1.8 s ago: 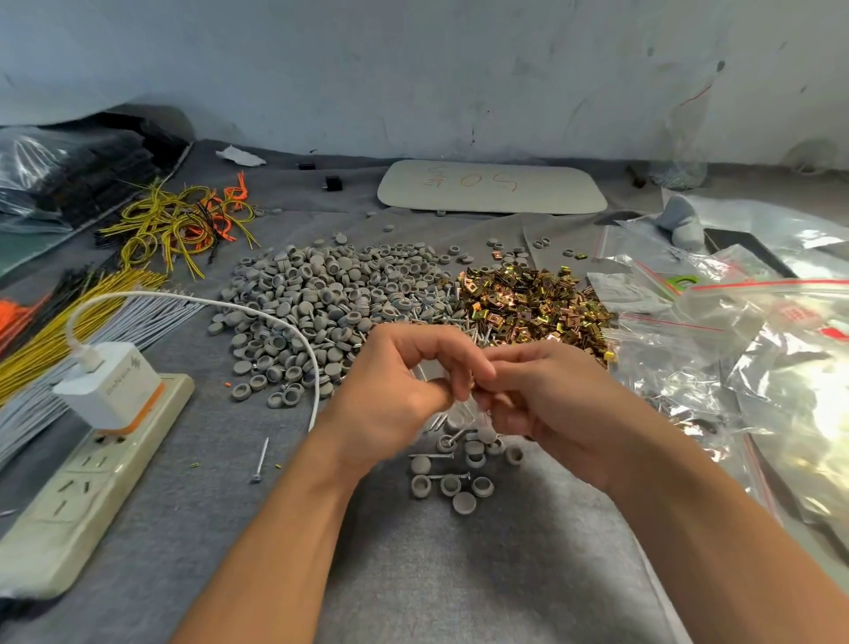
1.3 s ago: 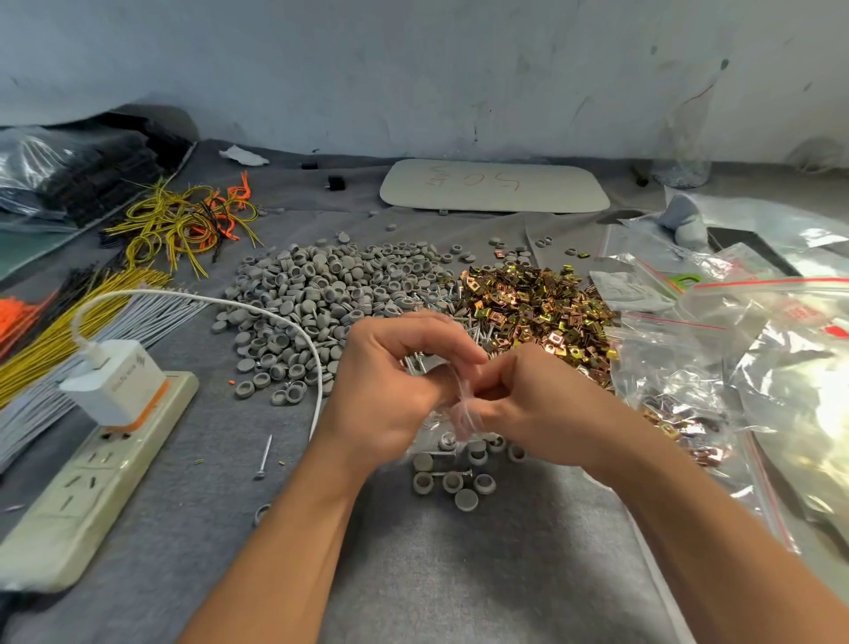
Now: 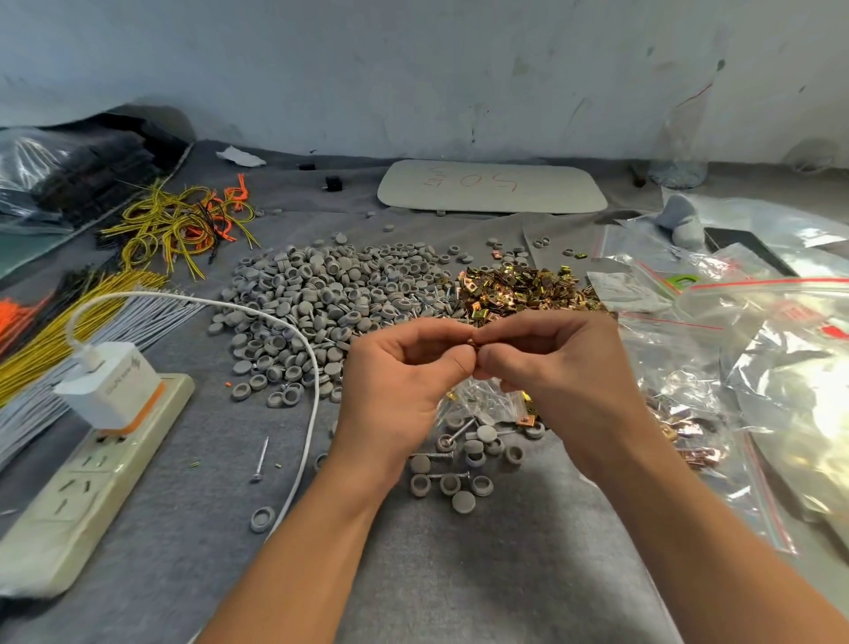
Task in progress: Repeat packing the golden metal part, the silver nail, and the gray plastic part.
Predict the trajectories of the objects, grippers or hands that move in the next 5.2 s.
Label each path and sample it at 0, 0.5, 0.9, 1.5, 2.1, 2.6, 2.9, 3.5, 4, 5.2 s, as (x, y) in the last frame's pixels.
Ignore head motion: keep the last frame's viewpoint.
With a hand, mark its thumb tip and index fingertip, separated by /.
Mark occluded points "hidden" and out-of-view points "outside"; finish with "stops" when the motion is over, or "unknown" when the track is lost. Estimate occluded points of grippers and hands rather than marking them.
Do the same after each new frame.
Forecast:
small clear zip bag: (486, 401) (482, 407) (486, 405) (474, 409) (462, 403) (469, 400) (474, 401) (485, 403) (483, 356) (463, 412)
golden metal clip: (471, 343) (470, 345) (466, 344) (473, 358) (473, 359) (472, 359) (469, 361) (481, 353) (474, 366) (468, 372)
left hand: (475, 351)/(479, 331) (476, 359)/(478, 327) (477, 362)/(472, 340) (480, 370)/(471, 368) (465, 361)/(462, 369) (463, 386)/(460, 370) (465, 385)/(463, 369) (486, 359)/(478, 353) (482, 379)/(473, 373) (472, 385)/(472, 371)
right hand: (476, 357)/(470, 336) (480, 365)/(474, 360) (476, 356)/(471, 351) (480, 381)/(476, 379) (469, 369)/(466, 376) (473, 388)/(472, 383) (471, 383)/(475, 381) (486, 364)/(491, 365) (477, 382)/(482, 385) (461, 394)/(468, 382)

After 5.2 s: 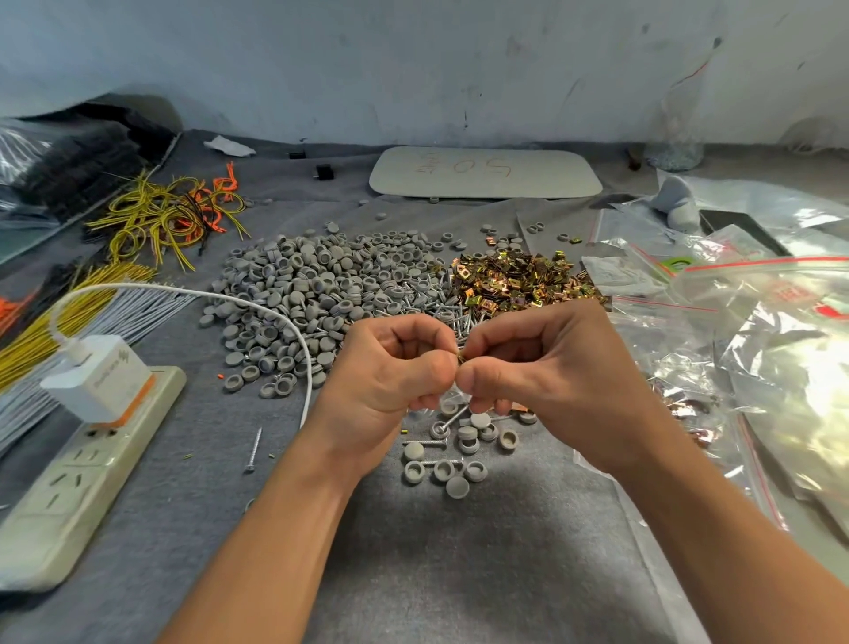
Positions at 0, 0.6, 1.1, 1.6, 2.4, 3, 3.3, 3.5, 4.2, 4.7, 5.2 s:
small clear zip bag: (455, 397) (455, 394) (452, 394) (472, 397) (482, 340) (477, 337) (476, 340) (476, 343) (481, 369) (476, 366) (490, 380)
golden metal clip: (459, 357) (461, 357) (461, 356) (469, 344) (478, 357) (466, 369) (467, 371) (468, 369) (448, 326) (490, 331) (528, 335)
golden metal clip: hidden hidden (465, 364) (476, 349) (484, 362) (474, 374) (473, 373) (473, 370) (498, 343) (524, 352) (547, 360)
left hand: (463, 370)/(463, 356) (468, 368)/(466, 355) (459, 359)/(459, 351) (472, 368)/(466, 350) (474, 362)/(484, 355) (469, 378)/(473, 380) (466, 382)/(476, 379) (463, 378)/(476, 381) (447, 342)/(448, 344) (490, 352)/(489, 331) (523, 444)/(498, 299)
right hand: (452, 380)/(459, 367) (465, 374)/(459, 374) (461, 380)/(452, 370) (475, 377)/(466, 380) (482, 385)/(475, 366) (475, 387)/(452, 370) (475, 384)/(460, 372) (467, 384)/(461, 373) (492, 364)/(497, 344) (488, 365)/(473, 352) (529, 331)/(509, 344)

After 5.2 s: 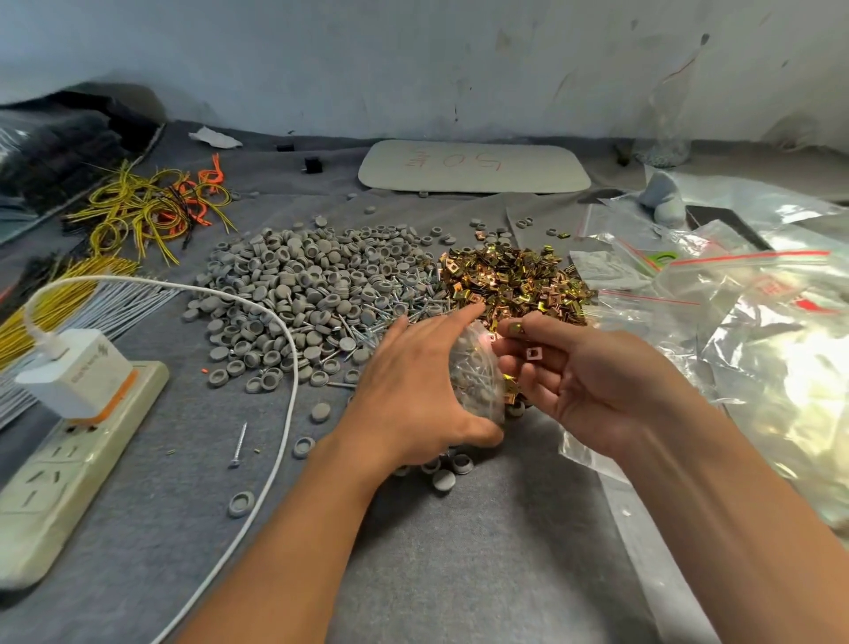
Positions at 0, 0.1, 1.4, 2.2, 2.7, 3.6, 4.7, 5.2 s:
small clear zip bag: (476, 373) (474, 370) (407, 321) (412, 290) (410, 310) (408, 331) (336, 289) (372, 318)
left hand: (509, 437)/(485, 293) (504, 427)/(483, 293) (436, 343)/(397, 236) (429, 345)/(369, 225) (465, 351)/(409, 234) (427, 339)/(427, 256) (352, 279)/(327, 253) (389, 323)/(367, 272)
right hand: (515, 324)/(496, 338) (514, 329)/(496, 340) (410, 306)/(385, 290) (393, 264)/(412, 292) (412, 307)/(405, 280) (397, 325)/(409, 333) (458, 364)/(448, 366) (441, 387)/(432, 394)

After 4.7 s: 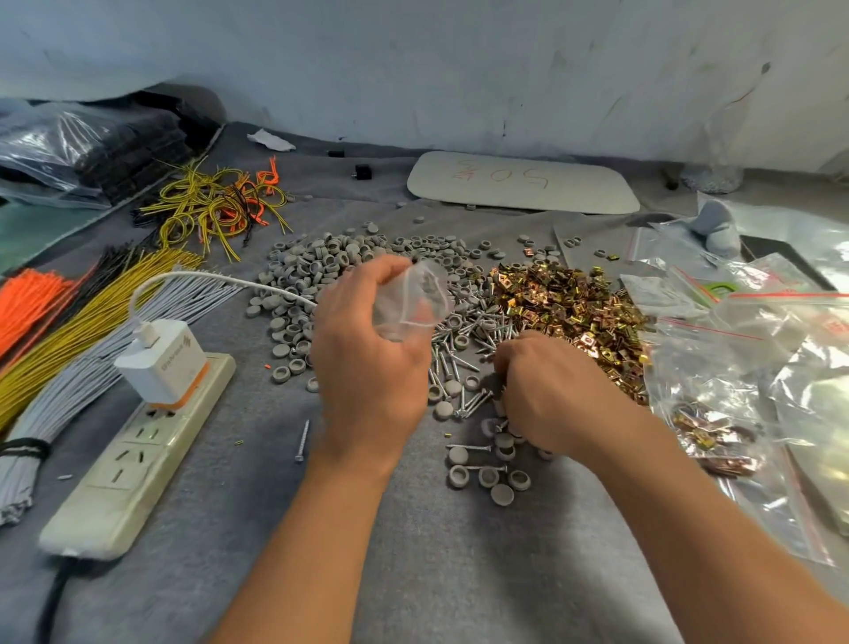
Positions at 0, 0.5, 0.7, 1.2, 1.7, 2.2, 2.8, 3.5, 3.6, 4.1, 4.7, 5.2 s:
small clear zip bag: (411, 300) (436, 329) (436, 331) (436, 329) (448, 340) (447, 342) (390, 293) (423, 312) (433, 316) (477, 346) (442, 319) (419, 307)
silver nail: hidden hidden hidden hidden (495, 343) (463, 334) hidden hidden hidden hidden hidden hidden
silver nail: hidden hidden hidden hidden hidden hidden hidden hidden (521, 326) (484, 327) hidden hidden
left hand: (427, 292)/(406, 265) (451, 336)/(434, 284) (452, 334)/(434, 284) (444, 339)/(437, 287) (474, 350)/(460, 290) (465, 345)/(467, 324) (423, 282)/(419, 272) (455, 305)/(445, 284) (465, 312)/(452, 288) (501, 352)/(495, 333) (473, 315)/(477, 302) (442, 293)/(436, 275)
right hand: (514, 380)/(502, 381) (496, 402)/(485, 408) (496, 402)/(496, 410) (504, 391)/(490, 398) (495, 346)/(492, 331) (487, 326)/(440, 307) (487, 403)/(451, 404) (507, 377)/(497, 376) (527, 324)/(524, 332) (496, 318)/(473, 318) (542, 296)/(508, 297) (501, 394)/(518, 385)

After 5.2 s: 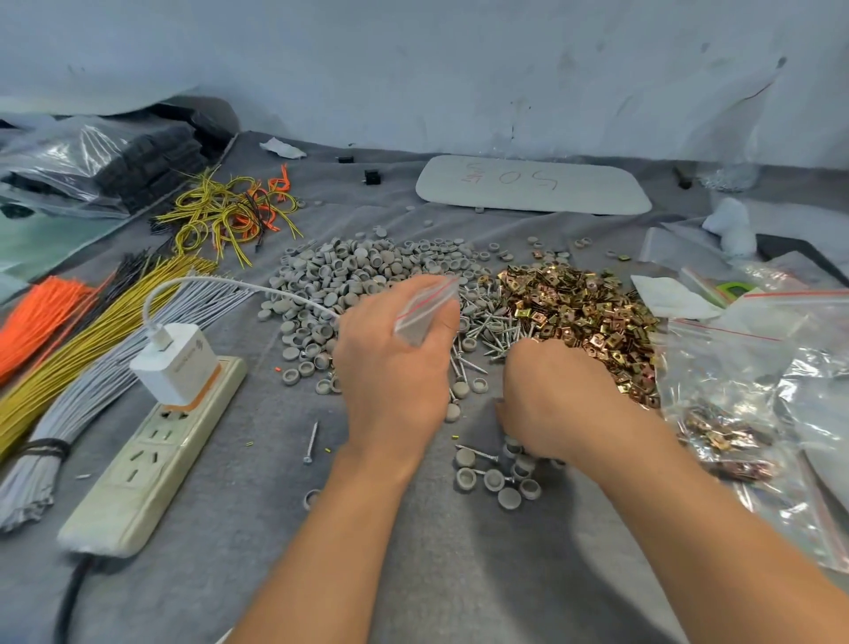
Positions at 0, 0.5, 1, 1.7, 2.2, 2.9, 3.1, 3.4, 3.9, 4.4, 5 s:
small clear zip bag: (424, 309) (451, 325) (455, 330) (434, 315) (367, 286) (399, 311) (407, 323) (426, 321) (492, 339) (444, 322) (332, 288)
silver nail: hidden (513, 285) (467, 293) hidden hidden hidden hidden hidden hidden hidden hidden
gray plastic cap: hidden hidden hidden hidden hidden hidden hidden hidden hidden (512, 324) (477, 329)
left hand: (446, 295)/(441, 277) (484, 318)/(473, 289) (497, 319)/(476, 296) (463, 304)/(457, 289) (384, 270)/(372, 248) (410, 351)/(399, 262) (419, 358)/(404, 267) (465, 363)/(444, 305) (523, 365)/(497, 299) (481, 336)/(456, 292) (374, 290)/(344, 252)
right hand: (509, 396)/(525, 388) (529, 263)/(521, 279) (471, 275)/(470, 293) (504, 290)/(479, 281) (405, 300)/(394, 277) (431, 295)/(416, 301) (441, 301)/(431, 299) (458, 280)/(441, 281) (495, 307)/(490, 306) (522, 326)/(511, 324) (483, 323)/(480, 334)

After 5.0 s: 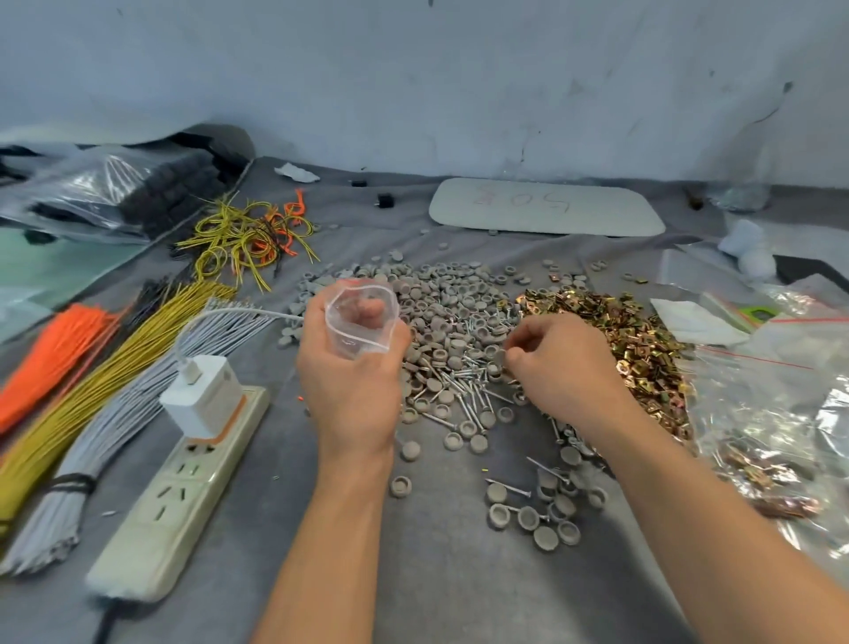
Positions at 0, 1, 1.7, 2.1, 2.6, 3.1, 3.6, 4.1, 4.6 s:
small clear zip bag: (361, 320) (385, 328) (461, 361) (437, 336) (384, 320) (387, 322) (399, 327) (453, 345) (473, 349)
gray plastic cap: (501, 357) hidden (480, 331) hidden hidden hidden hidden hidden hidden
handful of gray plastic caps: hidden hidden hidden hidden hidden hidden (527, 360) (533, 302) (515, 320)
left hand: (402, 321)/(373, 284) (416, 326)/(381, 285) (499, 359)/(466, 303) (474, 341)/(441, 295) (418, 325)/(384, 281) (424, 327)/(388, 286) (436, 330)/(401, 288) (489, 352)/(452, 300) (505, 361)/(467, 309)
right hand: (507, 350)/(505, 362) (453, 341)/(448, 357) (470, 346)/(450, 330) (506, 286)/(471, 278) (436, 329)/(424, 331) (458, 311)/(457, 297) (516, 343)/(494, 318) (528, 252)/(501, 228) (486, 268)/(451, 247)

